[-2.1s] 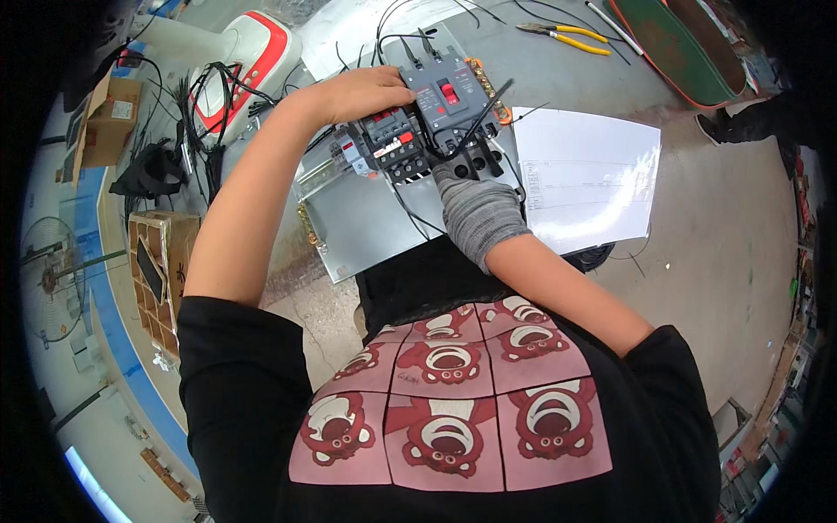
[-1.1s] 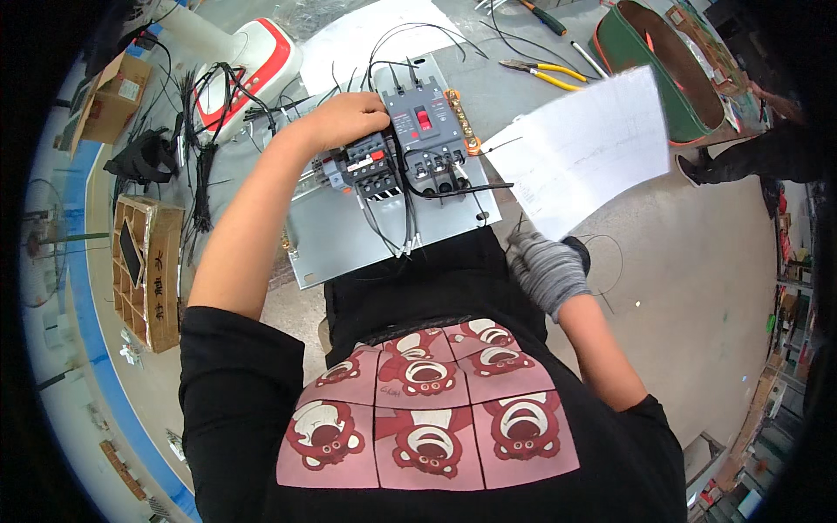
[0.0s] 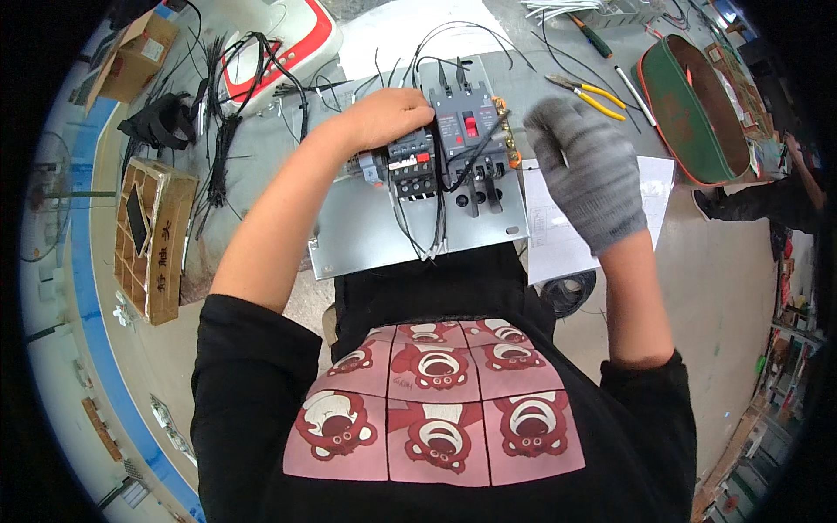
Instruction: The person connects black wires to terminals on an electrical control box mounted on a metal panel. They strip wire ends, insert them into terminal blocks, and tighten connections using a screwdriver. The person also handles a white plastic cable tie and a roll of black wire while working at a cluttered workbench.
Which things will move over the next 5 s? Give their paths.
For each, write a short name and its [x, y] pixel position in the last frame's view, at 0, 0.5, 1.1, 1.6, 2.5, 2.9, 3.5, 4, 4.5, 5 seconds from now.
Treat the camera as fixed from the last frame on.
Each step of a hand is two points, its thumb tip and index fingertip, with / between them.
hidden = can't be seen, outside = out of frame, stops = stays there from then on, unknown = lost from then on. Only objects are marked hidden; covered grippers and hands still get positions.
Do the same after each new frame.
bundle of thin black wires: [439, 199] [438, 200] [436, 201] [439, 202] [365, 174] [389, 192] [391, 147] [383, 137] [388, 141] [407, 129]
thick black spiral cable wrap: [473, 157] [473, 157] [473, 157] [500, 181] [340, 245] [369, 248] [402, 87] [443, 112] [479, 138] [353, 66]
thin black wire with white sleeve: [513, 131] [446, 86] [458, 117] [481, 104] [446, 130] [496, 89] stops
left hand: [429, 115]/[420, 117] [429, 140]/[420, 125] [427, 141]/[422, 121] [434, 160]/[410, 148] [356, 150]/[376, 141] [404, 155]/[406, 169] [398, 158]/[391, 136] [390, 149]/[388, 118] [400, 138]/[396, 109] [398, 126]/[396, 125]
right hand: [540, 129]/[543, 122] [445, 53]/[448, 40] [489, 96]/[480, 78] [550, 107]/[540, 36] [457, 136]/[444, 130] [416, 149]/[413, 149] [413, 58]/[415, 46] [396, 282]/[364, 266] [411, 125]/[411, 115] [421, 105]/[422, 110]

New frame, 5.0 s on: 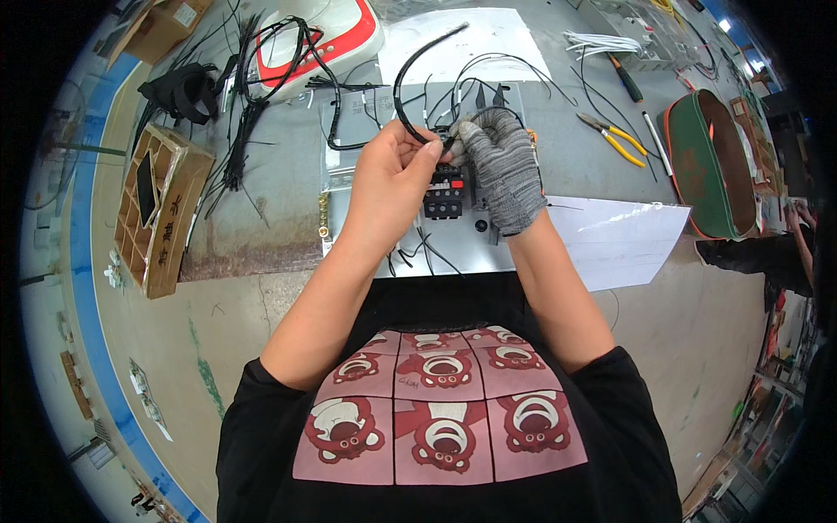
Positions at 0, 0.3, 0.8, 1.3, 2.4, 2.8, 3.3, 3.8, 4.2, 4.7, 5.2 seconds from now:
bundle of thin black wires: [443, 149] [446, 154] [442, 165] [444, 165] [453, 196] [444, 198] [444, 206] [448, 206] [466, 208] [455, 232] [457, 220]
thick black spiral cable wrap: [402, 76] [400, 74] [391, 95] [528, 195] [486, 227] [488, 211] [535, 153] [528, 190] [518, 223] [497, 267] [459, 284]
left hand: [437, 145]/[435, 144] [439, 146]/[436, 146] [440, 146]/[434, 156] [447, 176]/[444, 167] [448, 173]/[454, 141] [449, 175]/[454, 147] [453, 188]/[458, 155] [429, 240]/[441, 193] [463, 265]/[472, 234] [466, 115]/[459, 131] [458, 156]/[443, 143]
right hand: [461, 127]/[460, 131] [456, 143]/[458, 163] [459, 150]/[454, 166] [455, 152]/[449, 168] [474, 145]/[466, 158] [473, 151]/[465, 160] [481, 171]/[464, 153] [479, 186]/[467, 162] [472, 220]/[463, 188] [461, 248]/[460, 215] [464, 273]/[450, 245]

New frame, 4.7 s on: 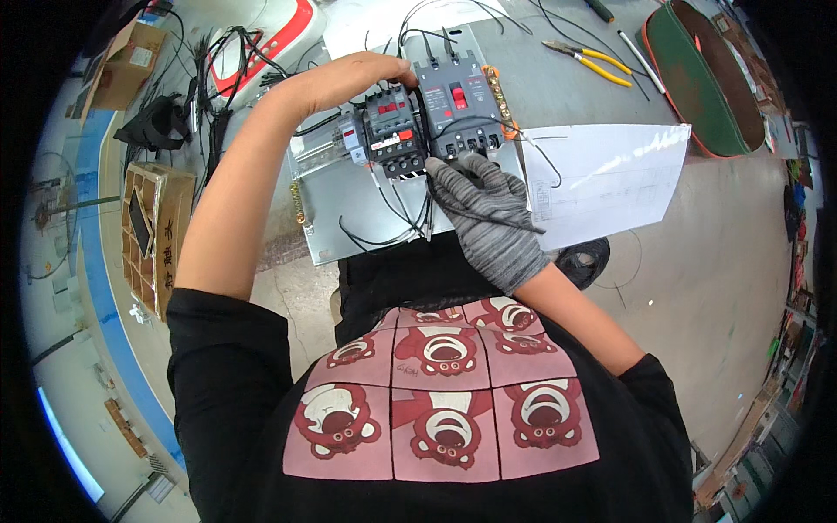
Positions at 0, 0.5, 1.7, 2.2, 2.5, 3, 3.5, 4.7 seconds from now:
thick black spiral cable wrap: [481, 218] [447, 244] [478, 203] stops
thin black wire with white sleeve: [527, 139] [527, 139] [522, 154] stops
left hand: [409, 66]/[413, 85] [418, 111]/[404, 103] [415, 123]/[403, 107] [414, 121]/[403, 101] [418, 98]/[408, 99] stops
right hand: [440, 205]/[431, 171] [451, 232]/[432, 205] [522, 182]/[513, 161] [523, 176]/[518, 156] stops

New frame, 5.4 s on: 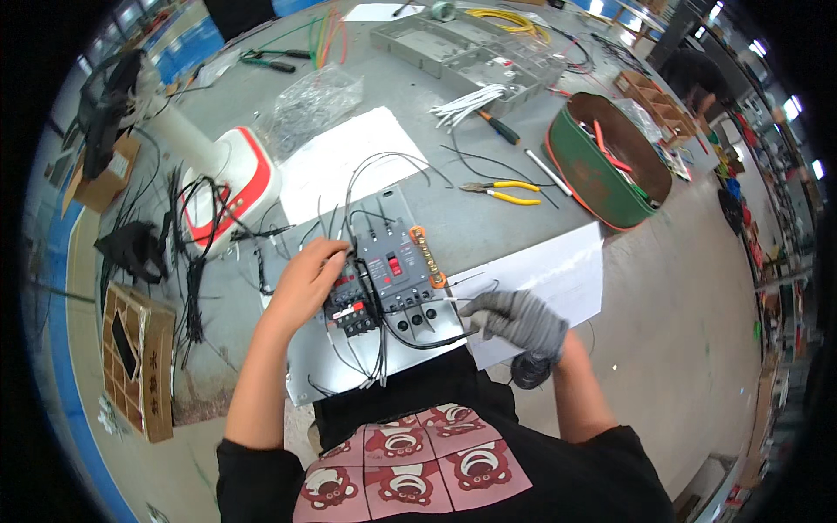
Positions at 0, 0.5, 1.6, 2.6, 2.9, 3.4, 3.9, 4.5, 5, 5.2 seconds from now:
long thin black wire: hidden hidden hidden hidden [497, 307] [497, 307] [497, 307] [492, 310] [482, 317] [477, 320]
white paper wiring sheet: [539, 281] [525, 295] [537, 279] [527, 286] [527, 286] [531, 289] [532, 266] [504, 273] [508, 263] [534, 255]
left hand: [337, 259]/[340, 254] [280, 344]/[282, 331] [204, 323]/[193, 312] [276, 328]/[269, 304] [460, 312]/[480, 287] [481, 296]/[524, 245] [487, 297]/[532, 251] [482, 309]/[517, 251] [486, 308]/[518, 254] [489, 300]/[518, 257]
right hand: [478, 317]/[469, 310] [573, 228]/[569, 223] [606, 263]/[602, 261] [553, 313]/[555, 310] [513, 354]/[513, 351] [487, 380]/[490, 378] [489, 360]/[497, 360] [486, 353]/[491, 356] [497, 351]/[498, 350] [513, 348]/[517, 345]

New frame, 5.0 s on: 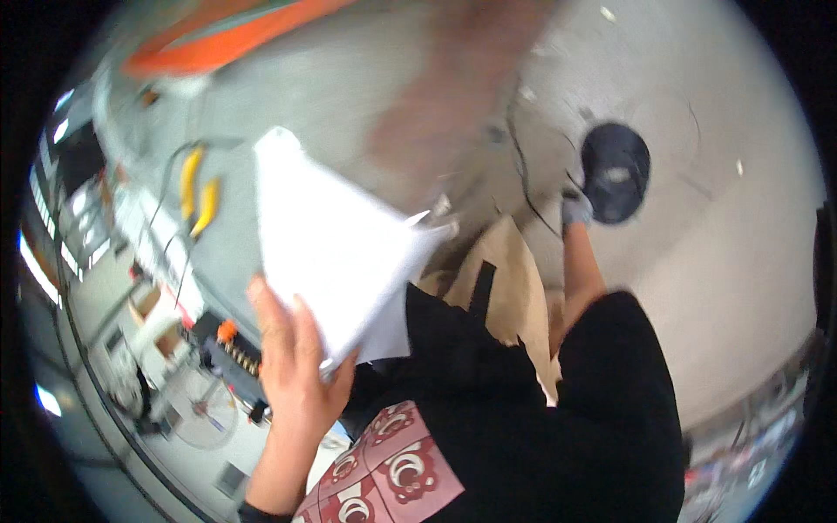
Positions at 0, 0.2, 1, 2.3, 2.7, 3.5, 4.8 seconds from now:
bundle of thin black wires: [272, 416] [272, 416] [272, 416] [284, 383] [284, 399] [296, 379] [278, 357]
thin black wire with white sleeve: [274, 410] [274, 410] [274, 410] [274, 410] [274, 410] [274, 410] [286, 366]
long thin black wire: [493, 188] [471, 214] [301, 421] [297, 374] hidden hidden hidden
white paper wiring sheet: [337, 255] [359, 222] [266, 486] stops
left hand: [337, 353]/[296, 291] [348, 325]/[322, 262] [278, 466]/[274, 462] [278, 405]/[283, 401] [232, 413]/[226, 410] [225, 380]/[225, 373] [306, 381]/[301, 379]
right hand: [563, 195]/[566, 189] [578, 194]/[583, 187] [301, 449]/[303, 444] [252, 382]/[246, 373] [243, 380]/[240, 365] [327, 385]/[292, 362] [327, 361]/[330, 345]

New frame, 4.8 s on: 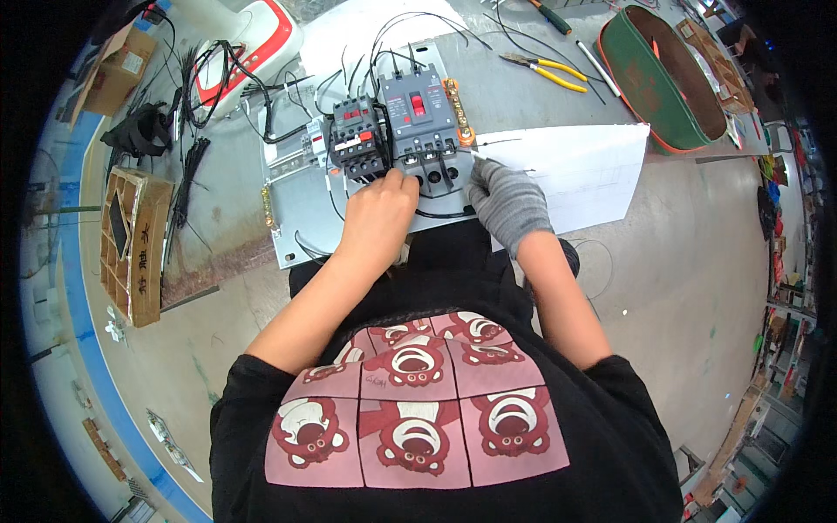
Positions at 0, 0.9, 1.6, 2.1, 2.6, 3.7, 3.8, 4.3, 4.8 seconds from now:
thin black wire with white sleeve: [476, 156] hidden [485, 113] stops
long thin black wire: hidden [501, 150] [477, 148] [482, 145] [477, 176] [474, 179] [473, 178] [475, 157] [481, 170]
right hand: [474, 190]/[481, 183] [545, 129]/[552, 126] [497, 97]/[501, 93] [512, 101]/[520, 93] [475, 141]/[478, 130] [489, 149]/[480, 133] [489, 142]/[484, 121] [512, 106]/[510, 100] [526, 136]/[531, 121]

